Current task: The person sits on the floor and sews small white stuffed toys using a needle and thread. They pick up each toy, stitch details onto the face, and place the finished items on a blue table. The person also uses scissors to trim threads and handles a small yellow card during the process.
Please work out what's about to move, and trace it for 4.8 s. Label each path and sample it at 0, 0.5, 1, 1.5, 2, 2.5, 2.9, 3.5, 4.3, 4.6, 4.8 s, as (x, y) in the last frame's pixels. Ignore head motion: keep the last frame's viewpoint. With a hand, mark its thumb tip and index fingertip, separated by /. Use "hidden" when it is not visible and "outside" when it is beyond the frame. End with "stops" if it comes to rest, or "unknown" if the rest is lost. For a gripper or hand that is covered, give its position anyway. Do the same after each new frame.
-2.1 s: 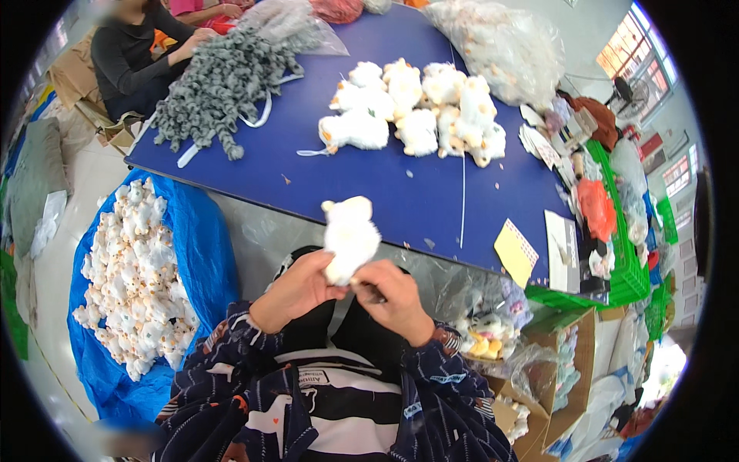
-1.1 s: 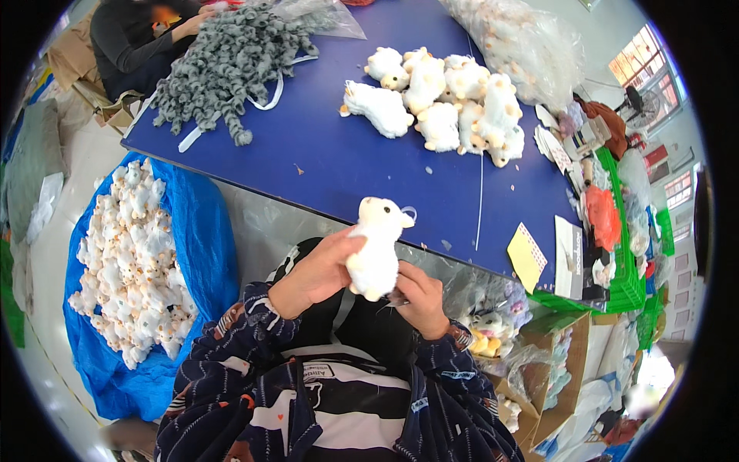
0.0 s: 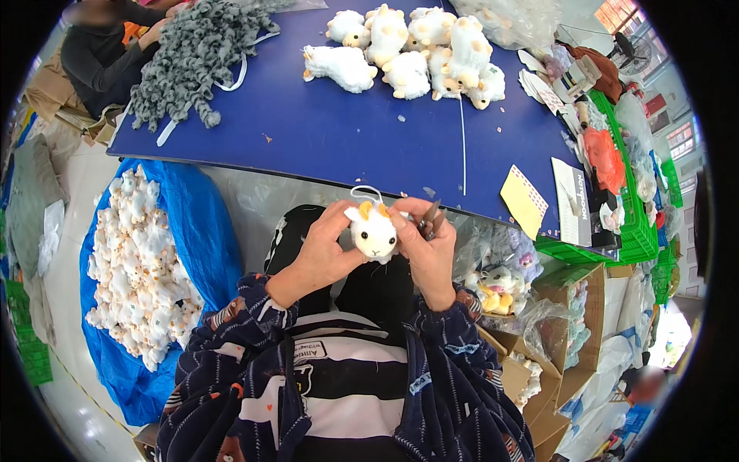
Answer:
white plush goat toy: (373, 231) (362, 214) (371, 200) (369, 194) (353, 184) (326, 200) hidden hidden hidden hidden hidden
white plush goat toy: (408, 74) (408, 74) (408, 74) (408, 74) (408, 74) (408, 74) (409, 77) (370, 198) (373, 230) (351, 218) (354, 220)
small dark thread snips: (431, 219) (395, 256) (418, 215) (409, 237) hidden hidden hidden (438, 209) (423, 209) (432, 218) (389, 250)
left hand: (376, 245)/(373, 214) (369, 210)/(367, 190) (363, 210)/(363, 192) (359, 230)/(355, 196) (311, 167)/(326, 168) (306, 188)/(306, 172) (118, 224)/(137, 175) (380, 240)/(372, 185) (371, 250)/(366, 211) (356, 205)/(360, 192) (355, 200)/(361, 194)
right hand: (394, 221)/(395, 207) (382, 250)/(386, 234) (400, 217)/(409, 205) (380, 236)/(390, 227) (373, 204)/(386, 164) (332, 233)/(349, 191) (423, 93)/(431, 91) (410, 207)/(407, 200) (393, 215)/(390, 210) (401, 219)/(401, 201) (369, 244)/(374, 230)

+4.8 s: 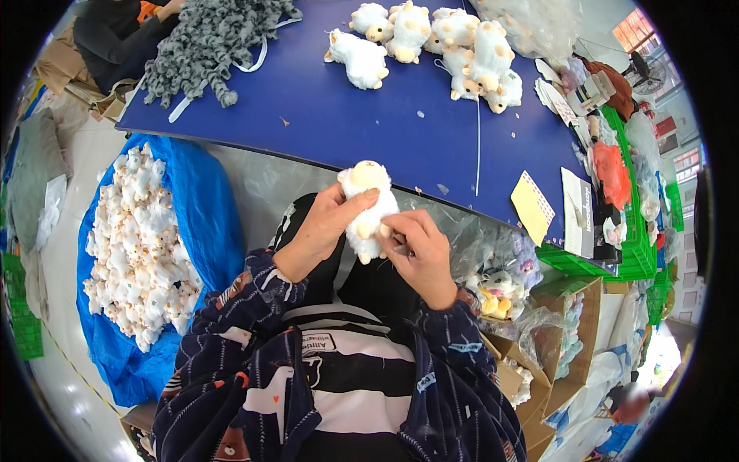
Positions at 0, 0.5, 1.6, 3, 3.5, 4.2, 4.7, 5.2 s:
white plush goat toy: (368, 210) (376, 192) (385, 163) (396, 142) (397, 147) (392, 148) (390, 171) (377, 170)
small dark thread snips: (401, 243) (408, 251) (419, 204) (401, 169) (414, 183) (418, 200) (445, 183) (422, 184)
left hand: (370, 190)/(376, 185) (374, 183)/(376, 173) (371, 200)/(360, 157) (382, 166)/(387, 172) (375, 167)/(382, 169) (365, 199)/(370, 158) (357, 174)/(358, 161) (361, 182)/(355, 157)
right hand: (381, 235)/(388, 222) (384, 242)/(397, 230) (392, 205)/(394, 222) (404, 187)/(414, 157) (417, 197)/(419, 173) (400, 192)/(413, 174) (417, 171)/(431, 143) (400, 183)/(410, 156)

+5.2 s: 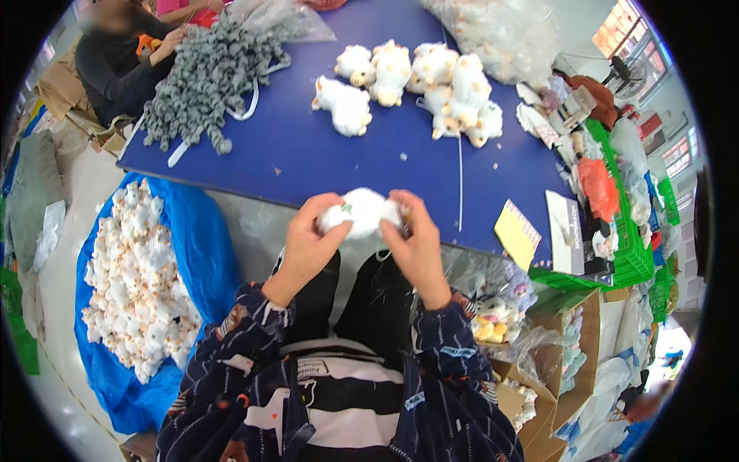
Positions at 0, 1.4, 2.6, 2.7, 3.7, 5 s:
white plush goat toy: (343, 106) (366, 216) (381, 244) (383, 246) (370, 231) (376, 210)
small dark thread snips: (405, 224) (398, 261) (434, 254) (431, 256) (400, 275) (388, 264)
left hand: (348, 225)/(341, 202) (369, 234)/(360, 196) (372, 262)/(369, 210) (373, 263)/(372, 210) (365, 228)/(359, 194) (353, 246)/(354, 224)
right hand: (384, 224)/(393, 197) (377, 258)/(389, 241) (419, 242)/(423, 222) (411, 246)/(416, 225) (385, 262)/(387, 254) (376, 257)/(380, 248)

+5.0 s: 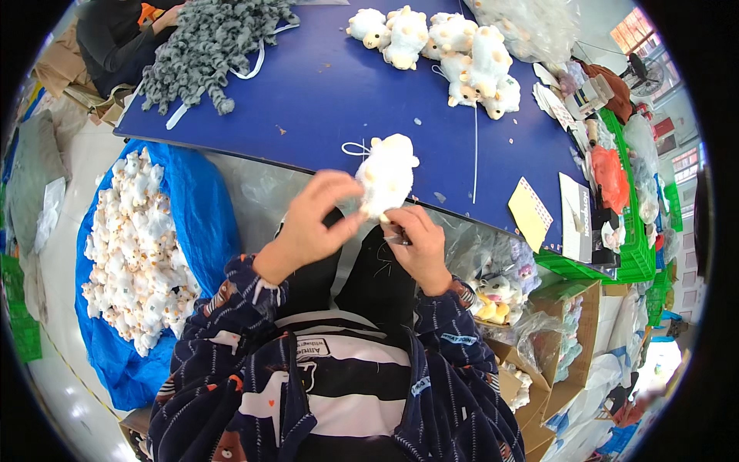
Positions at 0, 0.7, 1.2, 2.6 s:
white plush goat toy: (387, 176) (361, 160) (356, 148) (347, 148)
small dark thread snips: (397, 234) (391, 183) (400, 156) hidden
left hand: (361, 213)/(363, 189) (337, 183)/(331, 162) (323, 154)/(322, 134) (334, 152)/(319, 132)
right hand: (385, 226)/(389, 216) (371, 184)/(381, 159) (372, 156)/(398, 122) (421, 203)/(426, 175)

